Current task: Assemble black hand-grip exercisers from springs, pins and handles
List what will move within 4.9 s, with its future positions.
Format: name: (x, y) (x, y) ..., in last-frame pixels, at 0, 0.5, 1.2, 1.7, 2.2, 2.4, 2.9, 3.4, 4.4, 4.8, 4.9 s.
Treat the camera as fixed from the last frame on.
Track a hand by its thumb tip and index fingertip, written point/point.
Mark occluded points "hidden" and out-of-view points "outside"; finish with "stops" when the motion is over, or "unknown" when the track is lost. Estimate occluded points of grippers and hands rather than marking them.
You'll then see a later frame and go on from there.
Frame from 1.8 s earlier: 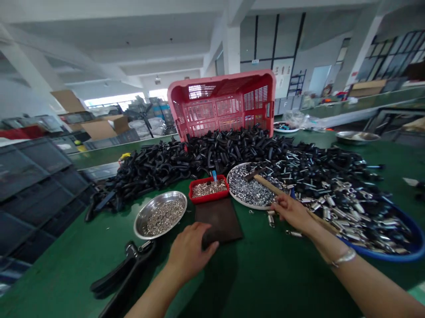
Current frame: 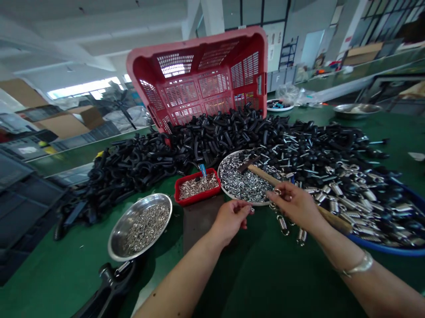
steel coil spring: (276, 194) (258, 212) (237, 226) (239, 208) (233, 203) (240, 201) (254, 191) (253, 192) (223, 192) (227, 197) (218, 198)
small metal nut: (252, 210) (239, 210) (234, 209) (236, 208) (230, 204) (234, 203) hidden hidden hidden hidden hidden
left hand: (251, 206)/(251, 206) (238, 204)/(236, 209) (231, 200)/(234, 205) (235, 204)/(237, 209) (229, 202)/(231, 208) (238, 201)/(236, 207) (226, 190)/(225, 191) (183, 163)/(178, 165) (217, 195)/(227, 205) (217, 198)/(226, 209) (214, 198)/(221, 204)
right hand: (267, 198)/(273, 199) (252, 199)/(260, 201) (231, 192)/(241, 197) (234, 192)/(245, 202) (230, 203)/(233, 197) (235, 201)/(235, 191) (247, 194)/(249, 186) (248, 195)/(247, 190) (219, 196)/(220, 191) (227, 185)/(231, 191) (234, 185)/(235, 186)

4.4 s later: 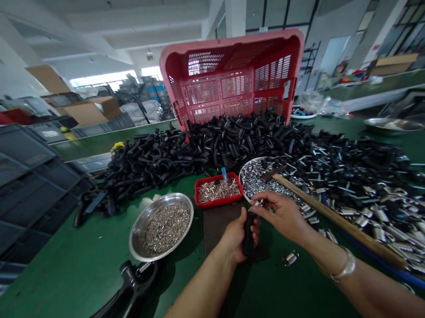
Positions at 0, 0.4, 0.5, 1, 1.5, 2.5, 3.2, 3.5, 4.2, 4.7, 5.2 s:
steel coil spring: (257, 204) (255, 208) (247, 208) (240, 207) (240, 206) (238, 207) (223, 207) (242, 204) (240, 205) (240, 203) (249, 204)
black slotted grip handle: (249, 231) (246, 235) (242, 232) (242, 228) (241, 228) (239, 231) (233, 224) (235, 215) (226, 213) (226, 213) (236, 219)
adjusting screw with black knob: hidden hidden hidden hidden hidden (255, 207) (237, 232) (252, 214) (246, 208) (245, 207) (243, 223)
left hand: (244, 205)/(255, 216) (245, 208)/(256, 221) (241, 207)/(250, 215) (238, 206)/(246, 212) (238, 206)/(247, 210) (240, 206)/(248, 212) (225, 213)/(241, 224) (243, 209)/(246, 212) (235, 202)/(237, 210) (236, 202)/(238, 210) (245, 226)/(230, 212)
right hand: (253, 207)/(252, 201) (257, 195)/(258, 201) (261, 196)/(261, 196) (267, 195)/(263, 194) (247, 208)/(243, 204) (261, 208)/(258, 202) (250, 245)/(237, 231) (253, 214)/(252, 222) (245, 209)/(250, 211) (243, 208)/(249, 217) (251, 210)/(248, 204)

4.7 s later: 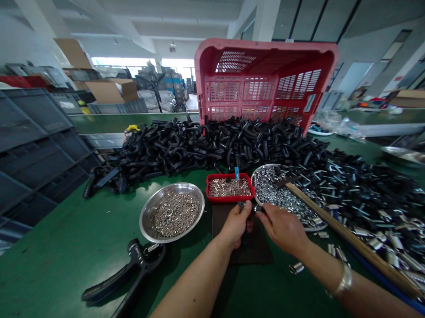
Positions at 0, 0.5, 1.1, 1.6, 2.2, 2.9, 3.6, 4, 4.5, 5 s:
steel coil spring: (254, 204) (259, 207) (270, 217) (272, 215) (268, 209) (263, 215) stops
black slotted grip handle: (242, 210) (248, 218) (255, 217) (259, 224) (257, 223) (251, 218) (251, 218) (251, 218) (255, 219) (256, 222)
adjusting screw with black knob: (259, 208) (253, 223) (263, 225) (265, 233) (263, 230) (256, 226) stops
small steel pin: hidden hidden hidden hidden hidden hidden (246, 198) (252, 206) (252, 212) hidden
left hand: (252, 202)/(251, 210) (255, 227)/(240, 211) (265, 226)/(259, 221) (271, 246)/(259, 226) (267, 239)/(254, 219) (237, 188)/(234, 186) (246, 194)/(244, 193) (253, 204)/(251, 204) (254, 208)/(249, 209) (261, 237)/(252, 207)
right hand: (258, 208)/(261, 219) (261, 213)/(258, 207) (271, 206)/(269, 214) (271, 205)/(275, 215) (271, 202)/(271, 210) (300, 223)/(295, 219) (306, 224)/(300, 219) (311, 224)/(304, 219) (311, 224)/(305, 218) (327, 221)/(326, 218)

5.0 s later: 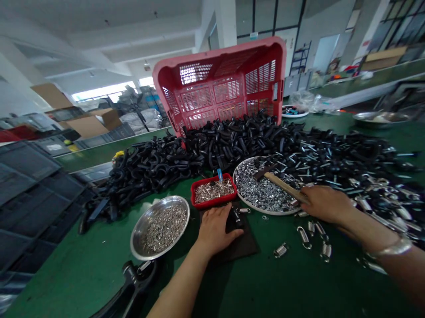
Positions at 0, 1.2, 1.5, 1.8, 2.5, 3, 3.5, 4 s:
wooden-handled hammer: (307, 200) (290, 195) (307, 191) stops
steel coil spring: (244, 210) (236, 207) (238, 193) hidden hidden hidden (249, 205) (245, 210)
black slotted grip handle: (233, 219) (223, 218) (224, 211) (238, 219) (234, 218) (235, 219) (243, 225) (240, 234)
black hooked grip handle: hidden hidden hidden hidden (176, 159) (182, 161) (233, 212) (231, 222)
adjusting screw with black knob: (239, 223) (236, 218) (242, 211) (256, 223) (251, 224) (252, 226) hidden hidden
left hand: (242, 232)/(232, 205) (237, 226)/(224, 208) (247, 224)/(226, 203) (188, 178)/(186, 177) (176, 161)/(173, 157) (188, 164)/(183, 162) (227, 203)/(237, 209) (223, 207)/(232, 217)
right hand: (301, 202)/(302, 199) (290, 195)/(297, 206) (265, 197)/(264, 193) (242, 197)/(245, 200) (240, 204)/(241, 204) (241, 201)/(241, 206) (240, 207)/(245, 212) (236, 213)/(243, 218)

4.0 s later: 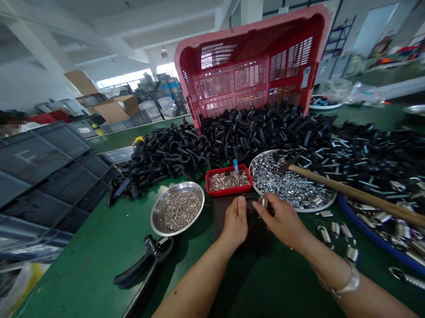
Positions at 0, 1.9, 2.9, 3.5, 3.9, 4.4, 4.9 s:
steel coil spring: (264, 202) (260, 216) (257, 219) (249, 213) stops
black slotted grip handle: (260, 224) (267, 249) (254, 234) (240, 222) (237, 225) (231, 223) (231, 223)
black hooked grip handle: (248, 212) (245, 244) (249, 215) (242, 208) (241, 209) (229, 209) (229, 209)
adjusting screw with black knob: hidden hidden (263, 242) (244, 229) (242, 231) stops
left hand: (241, 197)/(249, 207) (250, 205)/(258, 225) (279, 259)/(249, 206) (252, 242)/(247, 198) (252, 247)/(247, 199) (226, 185)/(225, 183) (223, 181)/(221, 180)
right hand: (255, 204)/(261, 209) (250, 218)/(246, 211) (269, 196)/(250, 195) (243, 178)/(243, 178) (240, 178)/(241, 178) (242, 181)/(244, 181) (264, 222)/(254, 215)

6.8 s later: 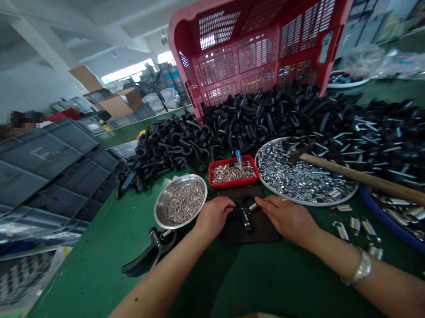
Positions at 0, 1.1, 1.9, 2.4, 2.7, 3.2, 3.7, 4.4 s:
wooden-handled hammer: (357, 177) (357, 177) (357, 177) (360, 176) (314, 207) (350, 178) stops
black slotted grip handle: (239, 216) (244, 216) (243, 221) (234, 219) (231, 220) (234, 222) (242, 217) (233, 221)
black hooked grip handle: (240, 201) (247, 201) (249, 204) (235, 206) (228, 205) (229, 208) (233, 207) (222, 201)
left hand: (233, 207)/(236, 206) (242, 199)/(242, 199) (257, 238)/(244, 205) (254, 238)/(241, 192) (254, 238)/(242, 193) (254, 236)/(242, 201) (243, 197)/(242, 205) (238, 202)/(230, 188)
right hand: (270, 211)/(256, 200) (268, 209)/(255, 199) (274, 209)/(259, 195) (345, 179)/(347, 173) (318, 217)/(298, 191) (343, 182)/(335, 166) (256, 201)/(249, 198) (239, 167)/(241, 164)

